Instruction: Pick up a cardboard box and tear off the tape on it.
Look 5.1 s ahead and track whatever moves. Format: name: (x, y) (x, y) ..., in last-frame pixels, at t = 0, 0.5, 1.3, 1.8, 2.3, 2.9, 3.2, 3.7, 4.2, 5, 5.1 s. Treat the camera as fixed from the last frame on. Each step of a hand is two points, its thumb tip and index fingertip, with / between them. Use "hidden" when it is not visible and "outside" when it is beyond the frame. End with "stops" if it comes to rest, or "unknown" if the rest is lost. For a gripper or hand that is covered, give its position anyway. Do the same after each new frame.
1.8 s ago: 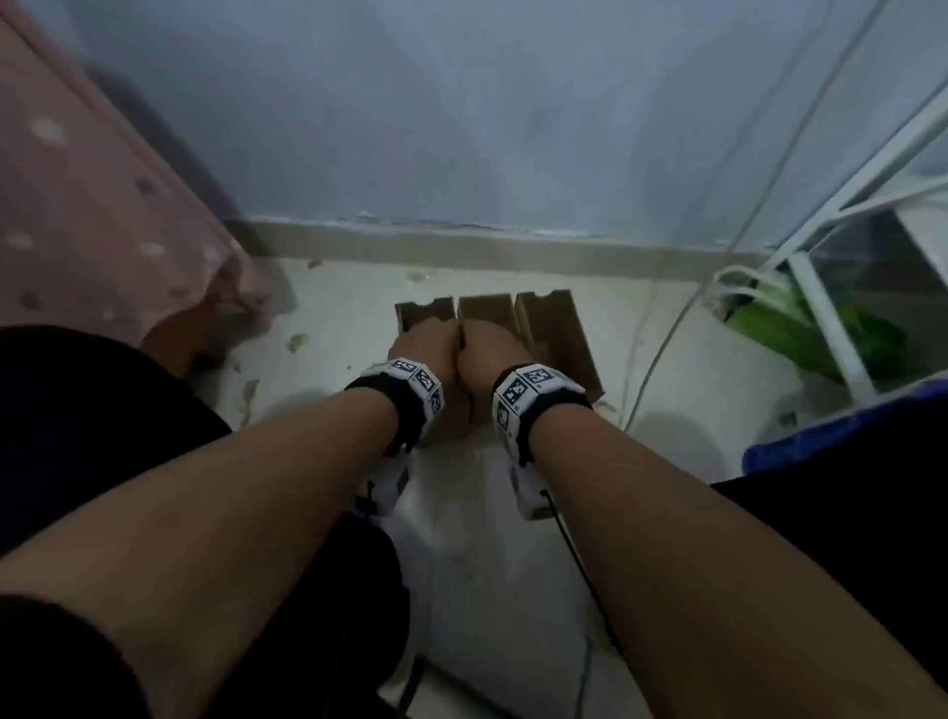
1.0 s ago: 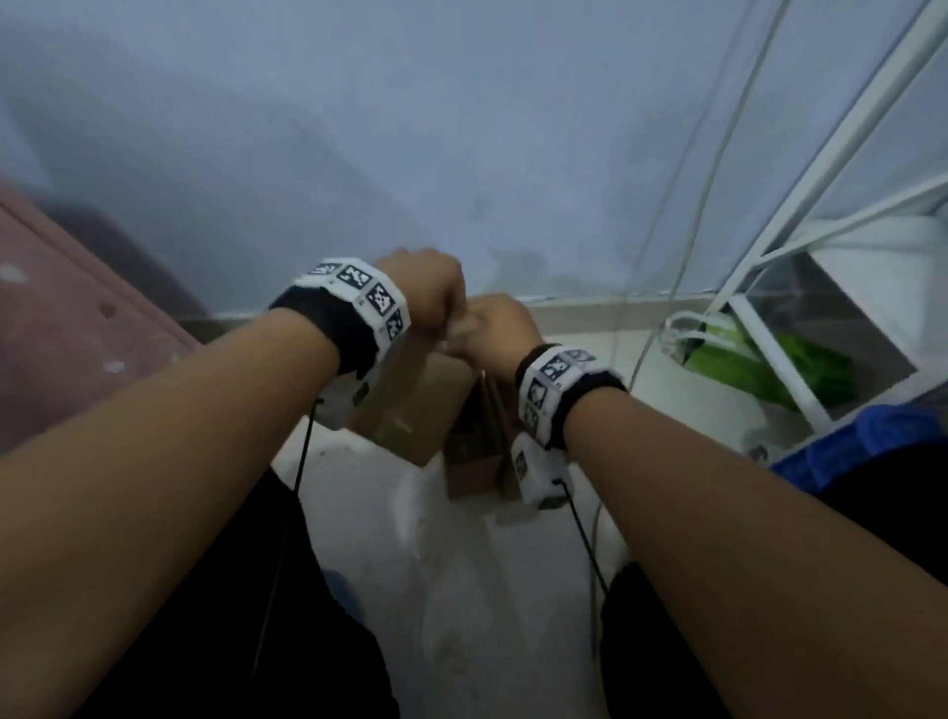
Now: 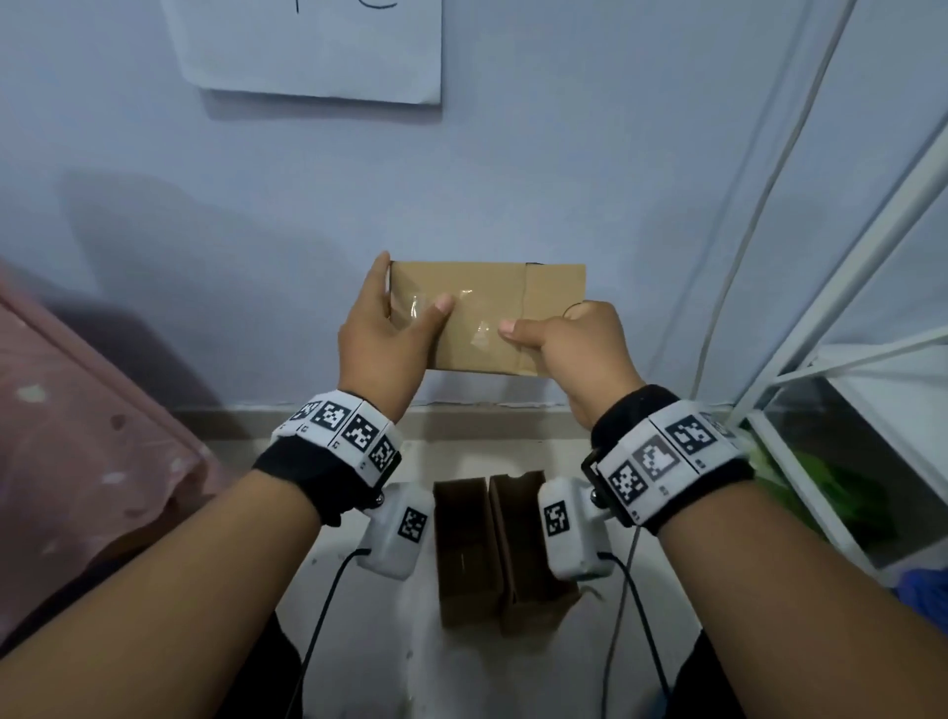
brown cardboard box: (486, 316) (491, 322) (511, 331) (513, 331) (508, 338) (505, 346) (501, 341) (502, 353) (488, 372) (479, 370) (475, 373)
strip of clear tape: (415, 307) hidden hidden hidden (427, 310) (422, 320) (418, 317) (420, 328) (439, 348) (430, 345) (437, 366)
left hand: (448, 295)/(386, 254) (415, 295)/(420, 270) (448, 329)/(433, 277) (452, 322)/(441, 281) (406, 301)/(432, 287) (403, 310)/(422, 287) (392, 301)/(418, 294) (421, 312)/(425, 317) (436, 321)/(447, 333) (395, 320)/(408, 326) (395, 328)/(396, 334)
right hand: (495, 327)/(539, 334) (505, 333)/(568, 345) (527, 336)/(581, 343) (529, 335)/(584, 344) (518, 339)/(561, 334) (517, 339)/(565, 346) (531, 338)/(578, 355) (531, 352)/(561, 370) (479, 386)/(543, 299) (482, 434)/(540, 311) (481, 441)/(530, 315)

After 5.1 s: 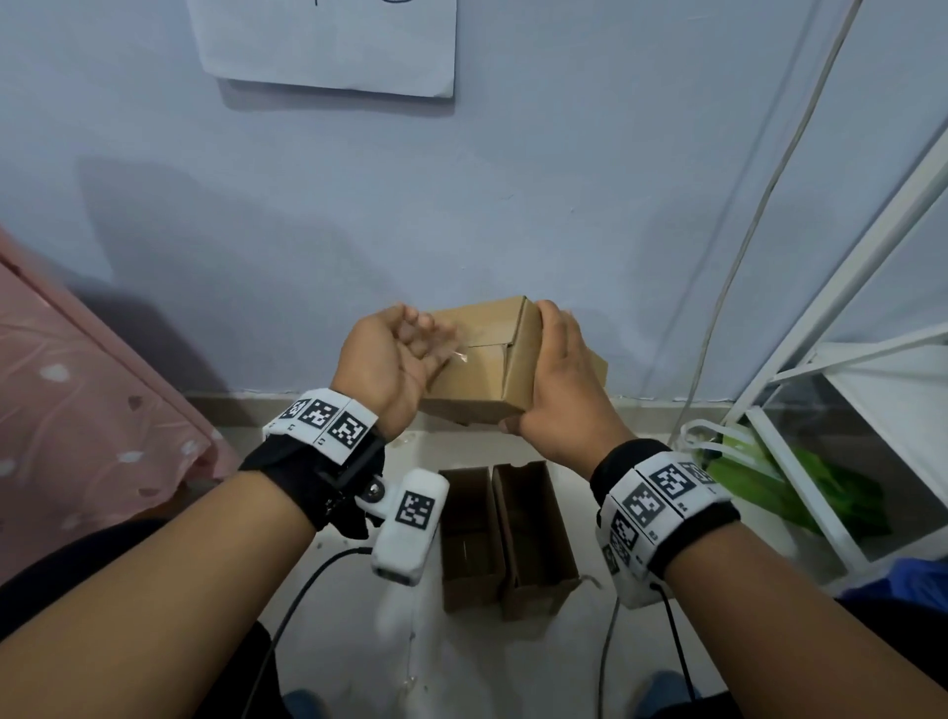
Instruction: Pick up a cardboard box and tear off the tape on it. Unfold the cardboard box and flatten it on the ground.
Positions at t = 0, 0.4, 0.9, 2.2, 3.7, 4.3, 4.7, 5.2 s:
brown cardboard box: (484, 360) (466, 365) (486, 375) (512, 446) (478, 445) (473, 448) (481, 419) (483, 381)
strip of clear tape: (449, 351) (393, 328) hidden hidden hidden hidden hidden hidden
left hand: (409, 314)/(411, 319) (380, 258)/(407, 316) (435, 396)/(380, 390) (365, 327)/(387, 317) (304, 328)/(320, 317) (347, 372)/(374, 361) (409, 432)/(412, 433) (459, 380)/(415, 370)
right hand: (489, 425)/(540, 305) (522, 423)/(533, 307) (546, 435)/(563, 315) (543, 484)/(549, 384) (502, 494)/(521, 377) (487, 486)/(525, 371) (483, 420)/(534, 363) (507, 376)/(544, 344)

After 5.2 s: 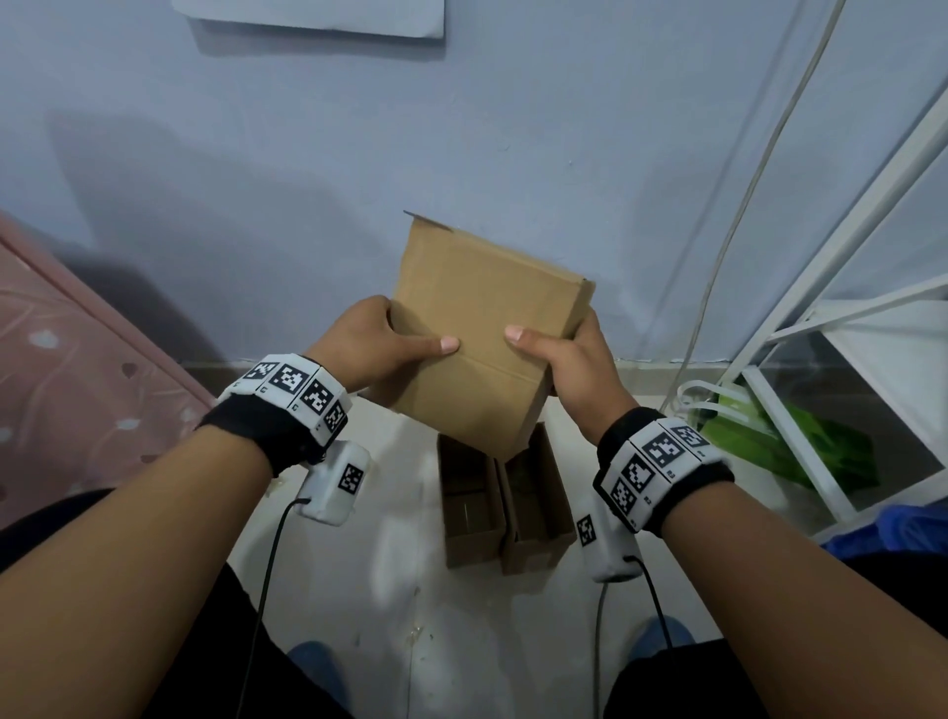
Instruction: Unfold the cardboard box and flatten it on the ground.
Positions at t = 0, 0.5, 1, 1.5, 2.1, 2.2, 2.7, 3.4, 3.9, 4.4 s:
brown cardboard box: (481, 338) (482, 342) (473, 320) (462, 300) (468, 312) (473, 313) (485, 320) (480, 326) (474, 319) (491, 336)
left hand: (457, 337)/(412, 330) (448, 340)/(429, 313) (439, 319)/(435, 296) (432, 292)/(427, 278) (430, 299)/(421, 287) (431, 301)/(422, 288) (436, 304)/(423, 299) (423, 348)/(441, 314) (437, 327)/(405, 314) (436, 311)/(438, 315)
right hand: (506, 331)/(542, 300) (522, 337)/(554, 316) (515, 341)/(542, 322) (537, 318)/(542, 291) (518, 332)/(556, 321) (521, 332)/(563, 322) (529, 329)/(573, 329) (553, 314)/(527, 327) (522, 340)/(529, 348) (524, 338)/(572, 348)

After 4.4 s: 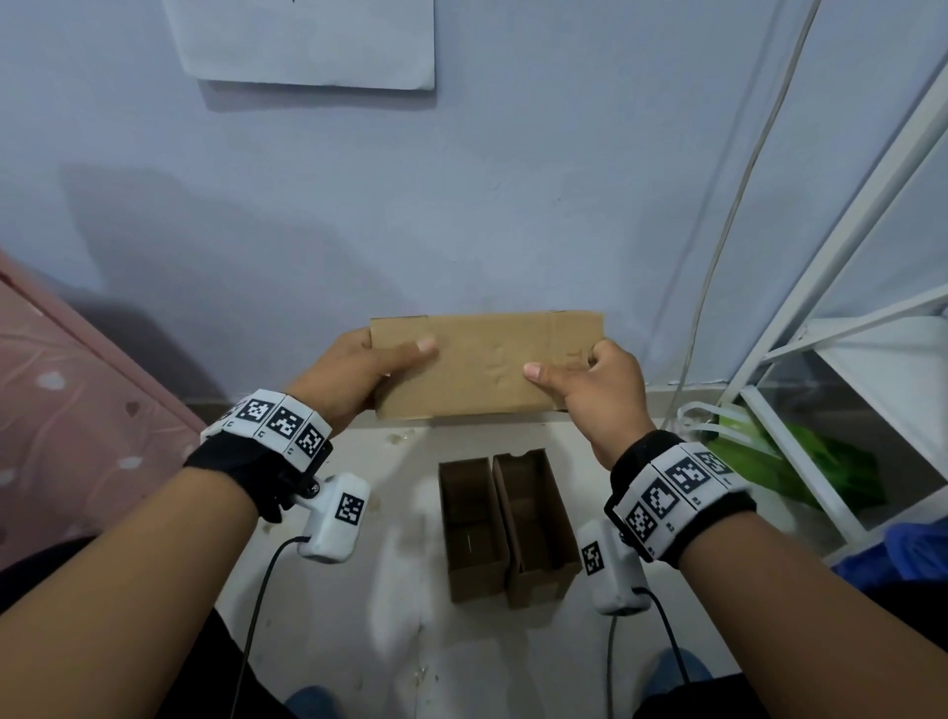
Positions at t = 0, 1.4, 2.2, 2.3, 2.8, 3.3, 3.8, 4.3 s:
brown cardboard box: (486, 365) (482, 302) (468, 375) (469, 372) (484, 360) (483, 364) (489, 317) (478, 395)
left hand: (432, 342)/(434, 345) (419, 373)/(417, 348) (406, 336)/(409, 333) (416, 345)/(418, 340) (427, 363)/(423, 333) (411, 305)/(422, 332) (427, 339)/(430, 334) (393, 295)/(406, 317)
right hand: (519, 365)/(566, 374) (543, 371)/(552, 343) (549, 359)/(555, 361) (540, 371)/(555, 362) (555, 378)/(562, 359) (566, 362)/(565, 365) (550, 376)/(551, 344) (574, 335)/(562, 342)

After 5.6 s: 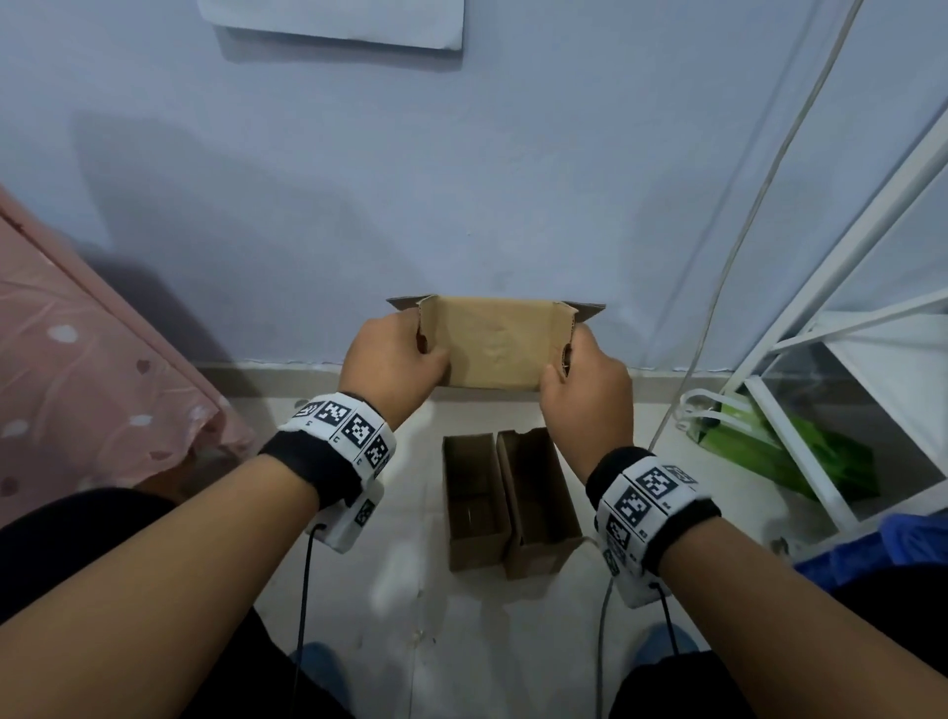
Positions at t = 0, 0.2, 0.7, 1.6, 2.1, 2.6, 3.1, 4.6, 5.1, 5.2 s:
brown cardboard box: (496, 342) (492, 371) (478, 353) (494, 324) (481, 345) (486, 335) (506, 344) (514, 309) (455, 316) (475, 336)
left hand: (431, 352)/(418, 359) (426, 343)/(432, 310) (377, 272)/(386, 309) (426, 333)/(416, 351) (381, 243)/(416, 282) (426, 322)/(407, 292) (460, 348)/(452, 315) (480, 304)/(460, 288) (461, 359)/(466, 360) (469, 371)/(471, 371)
right hand: (554, 364)/(558, 361) (559, 313)/(572, 366) (586, 317)/(581, 324) (550, 390)/(581, 388) (569, 380)/(552, 370) (594, 305)/(582, 319) (563, 373)/(557, 365) (591, 388)/(576, 357) (530, 362)/(580, 273) (506, 397)/(544, 302)

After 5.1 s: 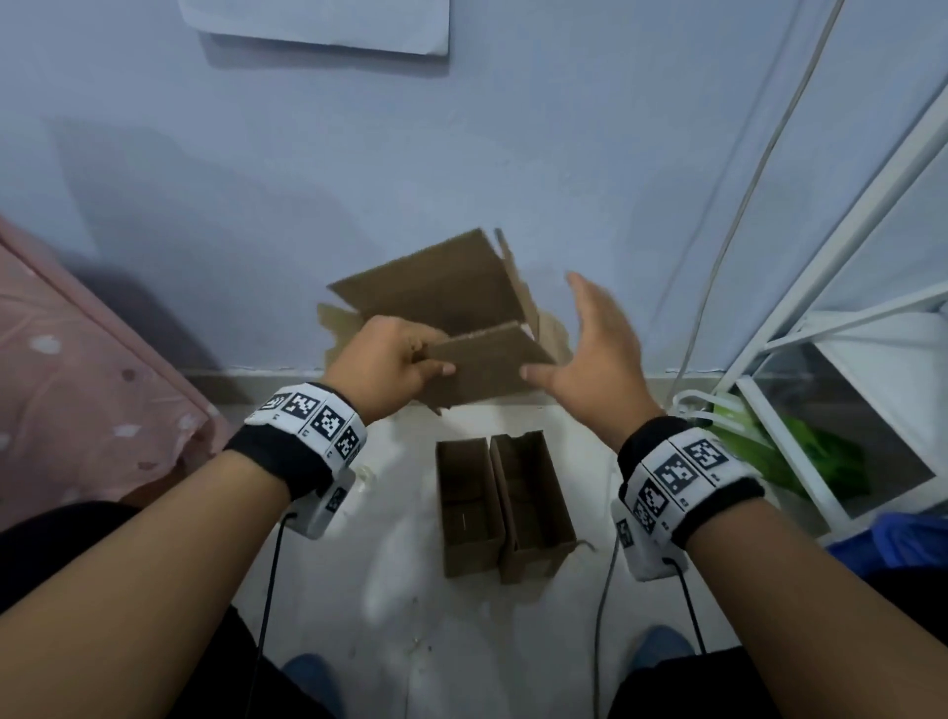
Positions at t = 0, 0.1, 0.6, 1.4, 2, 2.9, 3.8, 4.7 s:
brown cardboard box: (444, 322) (465, 341) (496, 352) (477, 365) (509, 342) (489, 378) (485, 389) (483, 375)
left hand: (451, 365)/(455, 366) (458, 377)/(461, 377) (439, 334)/(405, 252) (391, 285)/(387, 272) (408, 310)/(364, 301) (427, 316)/(428, 319) (396, 265)/(375, 328) (409, 301)/(397, 294)
right hand: (520, 366)/(568, 276) (496, 402)/(534, 306) (531, 360)/(525, 353) (565, 365)/(557, 362) (617, 309)/(610, 313) (564, 336)/(554, 340) (587, 339)/(556, 362) (558, 363)/(585, 335)

